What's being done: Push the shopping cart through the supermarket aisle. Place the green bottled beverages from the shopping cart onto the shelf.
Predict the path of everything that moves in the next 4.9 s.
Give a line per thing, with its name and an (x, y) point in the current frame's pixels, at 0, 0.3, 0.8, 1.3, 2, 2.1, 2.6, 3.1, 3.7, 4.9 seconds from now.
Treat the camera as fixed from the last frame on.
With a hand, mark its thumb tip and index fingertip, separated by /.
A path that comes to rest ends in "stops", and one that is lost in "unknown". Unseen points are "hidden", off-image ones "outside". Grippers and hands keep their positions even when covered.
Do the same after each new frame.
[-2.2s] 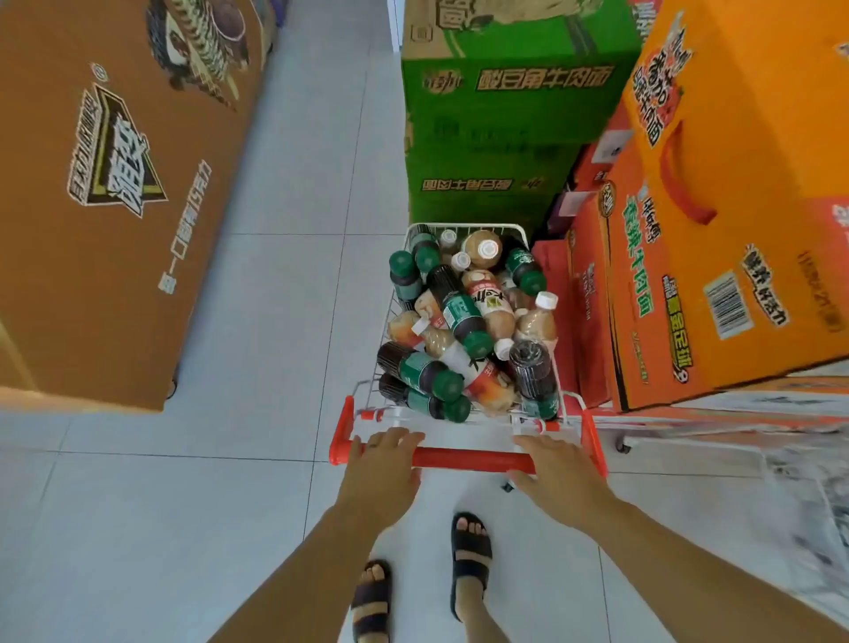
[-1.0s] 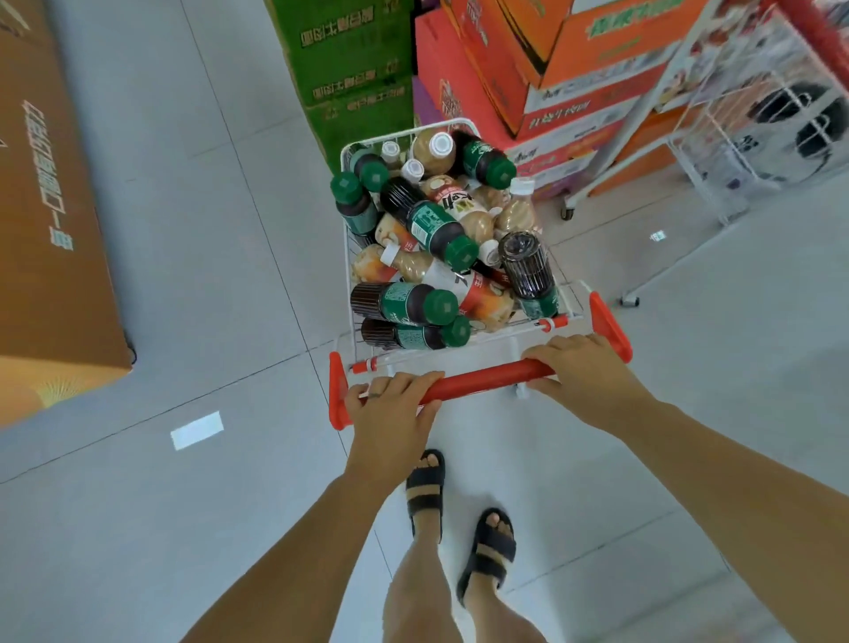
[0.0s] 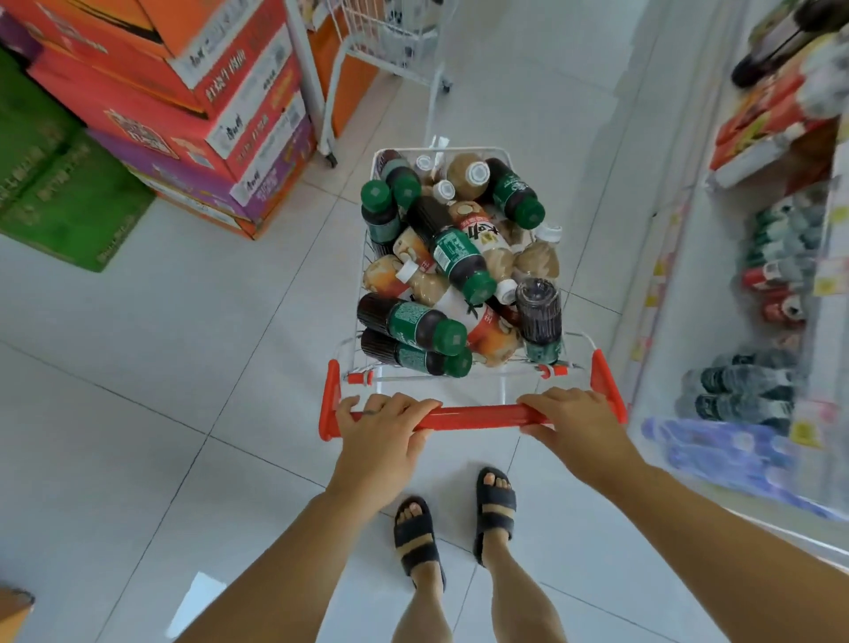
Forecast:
white shopping cart with red handle: (464, 305) (531, 258) (630, 148) (675, 40) outside outside outside outside stops
green-capped Americano bottle: (451, 249) (451, 249) (451, 249) (451, 249) (451, 249) (451, 249) (451, 249) outside outside hidden
green-capped Americano bottle: (540, 318) (540, 318) (540, 318) (540, 318) (540, 318) (540, 318) (540, 318) outside outside outside
left hand: (424, 425)/(432, 398) (494, 339)/(503, 316) (598, 186)/(602, 175) (647, 54)/(651, 51) outside outside outside outside outside unknown
right hand: (517, 419)/(512, 396) (575, 372)/(573, 352) (664, 222)/(662, 210) (701, 97)/(697, 88) outside outside outside outside outside outside

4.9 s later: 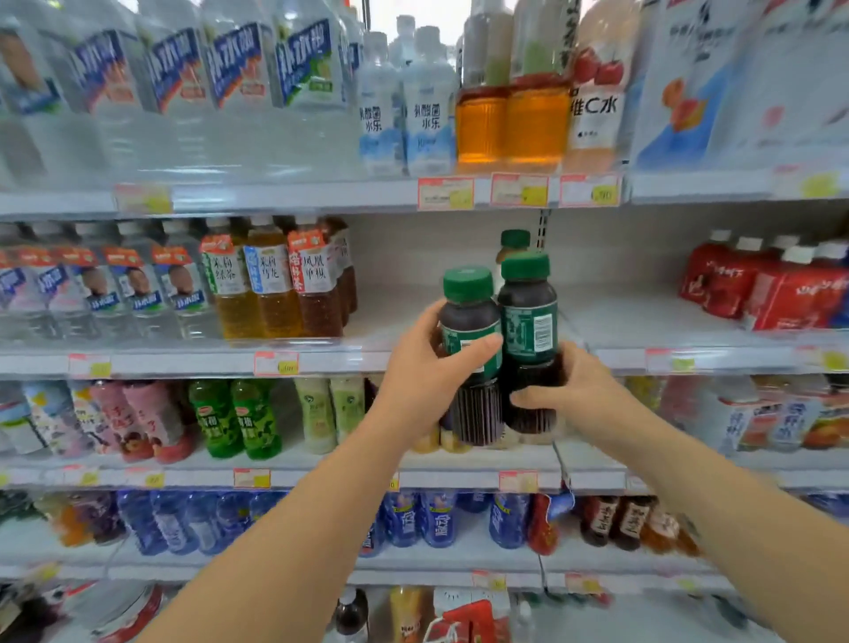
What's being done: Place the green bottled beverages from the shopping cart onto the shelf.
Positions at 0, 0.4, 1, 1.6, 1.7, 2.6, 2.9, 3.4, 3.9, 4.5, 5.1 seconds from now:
green-capped Americano bottle: (472, 355) (471, 268) (474, 261) (480, 276) (479, 275) (513, 257) (513, 257) (513, 257) (513, 257) (513, 257) (536, 259)
green-capped Americano bottle: (529, 342) (582, 277) (549, 280) (543, 278) (544, 275) (542, 269) (540, 277) (541, 277) (539, 275) (520, 254) (520, 254)
Starbucks caffe latte bottle: (512, 248) (512, 248) (512, 248) (512, 248) (512, 248) (500, 259) (490, 266) (487, 268) (484, 271) (480, 276) (477, 281)
left hand: (496, 340)/(483, 307) (493, 287)/(468, 240) (490, 267)/(465, 239) (482, 312)/(467, 277) (484, 311)/(467, 281) (503, 283)/(487, 268) (494, 293)/(480, 265) (492, 292)/(479, 265) (489, 292)/(477, 263) stops
right hand: (509, 403)/(511, 354) (553, 309)/(574, 275) (529, 310)/(547, 286) (522, 309)/(544, 292) (541, 298)/(558, 280) (537, 275)/(561, 256) (530, 293)/(545, 264) (533, 295)/(545, 257) (522, 300)/(537, 271) (522, 276)/(531, 262) (519, 293)/(535, 276)

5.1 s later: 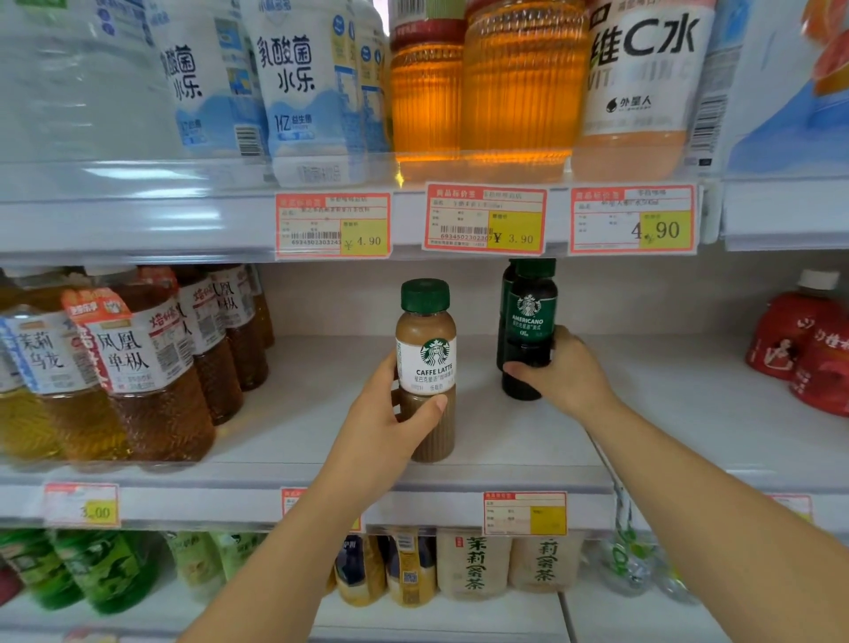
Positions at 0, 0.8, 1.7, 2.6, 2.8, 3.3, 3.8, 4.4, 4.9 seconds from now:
green-capped Americano bottle: (529, 327) hidden hidden hidden (517, 309) stops
green-capped Americano bottle: hidden outside outside outside outside (566, 492) (551, 378) (564, 366) (548, 353)
green-capped Americano bottle: hidden outside hidden outside outside (406, 532) (455, 424) (485, 402) (483, 397)
Starbucks caffe latte bottle: (426, 369) (422, 344) stops
left hand: (440, 395)/(424, 344) outside outside outside outside (486, 528)/(465, 436) (499, 440)/(475, 348) (517, 424)/(494, 332) (510, 419)/(492, 332)
right hand: (505, 368)/(531, 338) outside outside outside outside (570, 388)/(605, 316) (508, 323)/(537, 295) (513, 409)/(547, 350) (523, 409)/(545, 339)

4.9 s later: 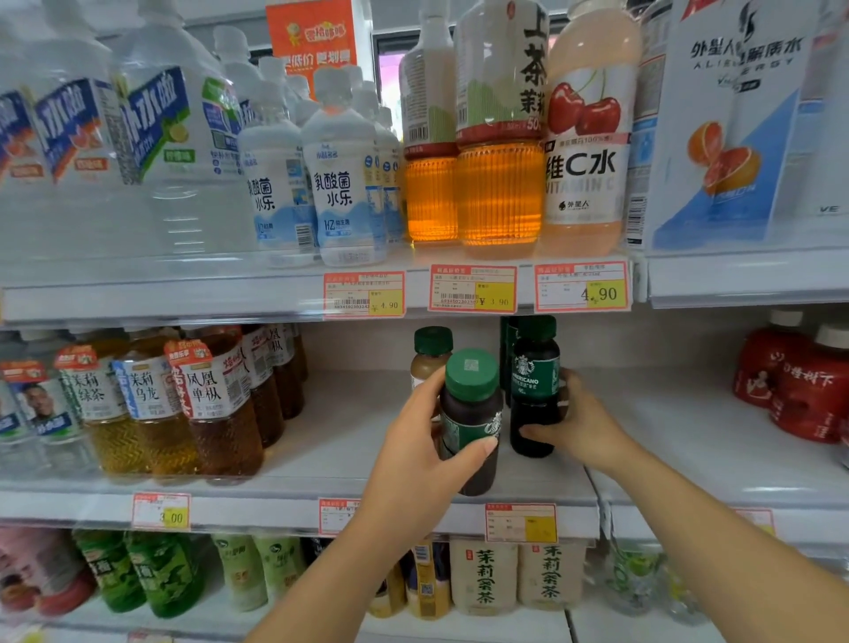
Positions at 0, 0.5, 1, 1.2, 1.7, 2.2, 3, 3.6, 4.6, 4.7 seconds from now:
green-capped Americano bottle: (535, 386) (516, 363) stops
green-capped Americano bottle: (471, 419) (479, 423) (551, 396) (532, 398) (536, 389) stops
green-capped Americano bottle: hidden hidden hidden hidden hidden hidden outside outside (442, 469) (457, 450)
green-capped Americano bottle: outside outside outside outside outside outside outside outside (625, 417) (618, 410)
left hand: (497, 438)/(479, 372) (500, 447)/(487, 373) (471, 439)/(480, 395) (440, 477)/(434, 418) (424, 505)/(434, 456) outside outside outside (472, 510)/(448, 437) (488, 490)/(463, 419)
right hand: (520, 434)/(539, 374) (528, 426)/(537, 361) (517, 434)/(544, 386) (506, 428)/(533, 383) (513, 447)/(544, 396) outside outside outside (611, 386)/(635, 361) (599, 374)/(618, 351)

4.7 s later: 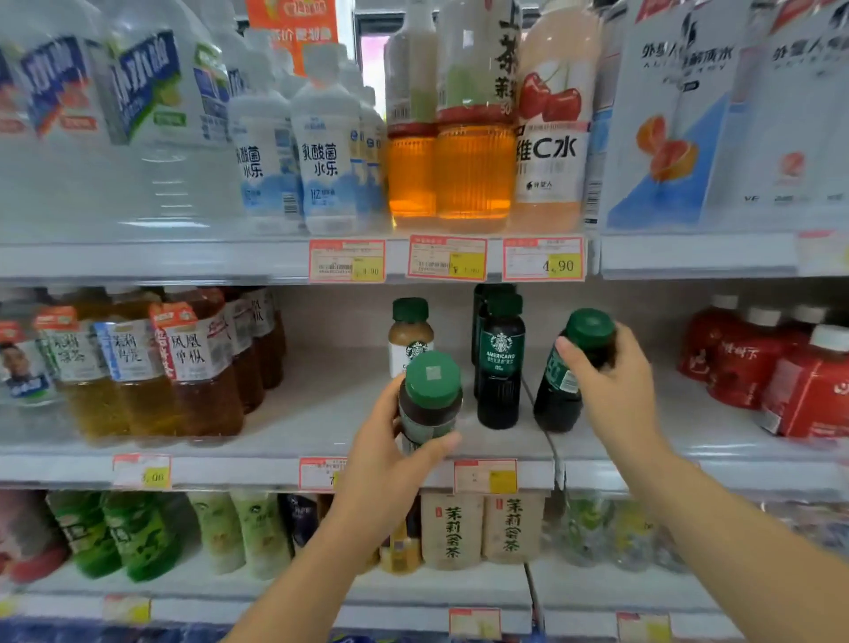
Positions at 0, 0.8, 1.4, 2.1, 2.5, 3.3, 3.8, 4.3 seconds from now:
green-capped Americano bottle: (430, 402) (479, 353) (449, 362) (445, 340) (451, 327) (452, 304) stops
green-capped Americano bottle: (572, 370) (560, 361) (560, 352) (555, 360) (556, 360) (441, 375) (439, 363) (440, 350)
left hand: (457, 437)/(436, 374) (503, 374)/(452, 325) (458, 364)/(436, 316) (461, 356)/(433, 317) (459, 336)/(440, 308) (477, 412)/(462, 364) (446, 383)/(439, 340) (462, 365)/(440, 324)
right hand: (557, 338)/(574, 319) (560, 365)/(585, 321) (499, 420)/(486, 393) (534, 388)/(559, 352) (533, 390)/(558, 353) (424, 427)/(448, 358) (431, 428)/(454, 366) (510, 421)/(515, 397)

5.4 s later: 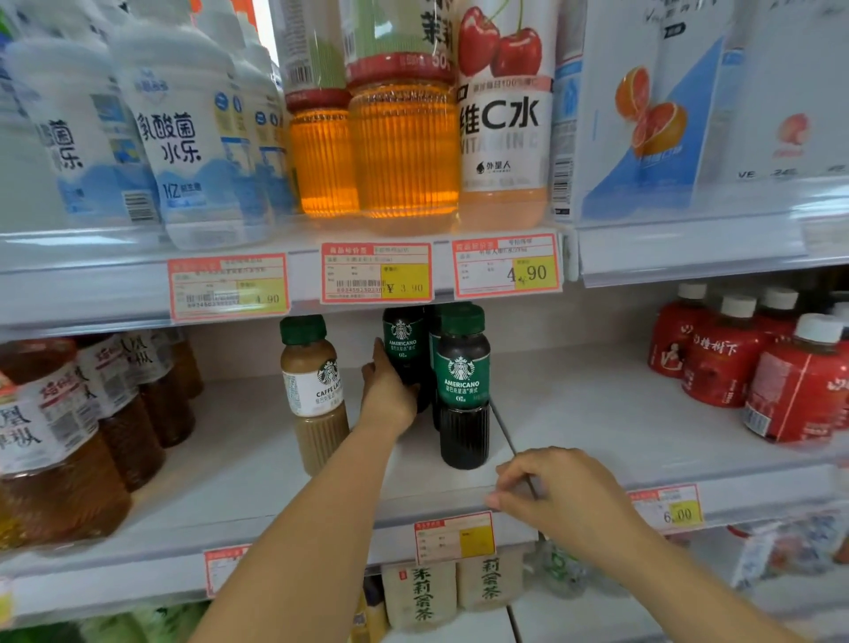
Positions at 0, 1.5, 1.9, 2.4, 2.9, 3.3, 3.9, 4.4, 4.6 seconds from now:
green-capped Americano bottle: hidden outside outside outside (407, 578) (408, 390) (404, 369) (405, 367) (406, 374)
left hand: (418, 384)/(387, 339) outside outside outside (439, 641)/(402, 522) (434, 440)/(389, 382) (431, 400)/(384, 368) (419, 407)/(383, 354) (328, 421)/(268, 370)
right hand: (478, 495)/(486, 489) outside outside outside (445, 494)/(434, 416) (479, 465)/(485, 415) (486, 466)/(494, 445) (485, 467)/(491, 442) (471, 453)/(481, 413)

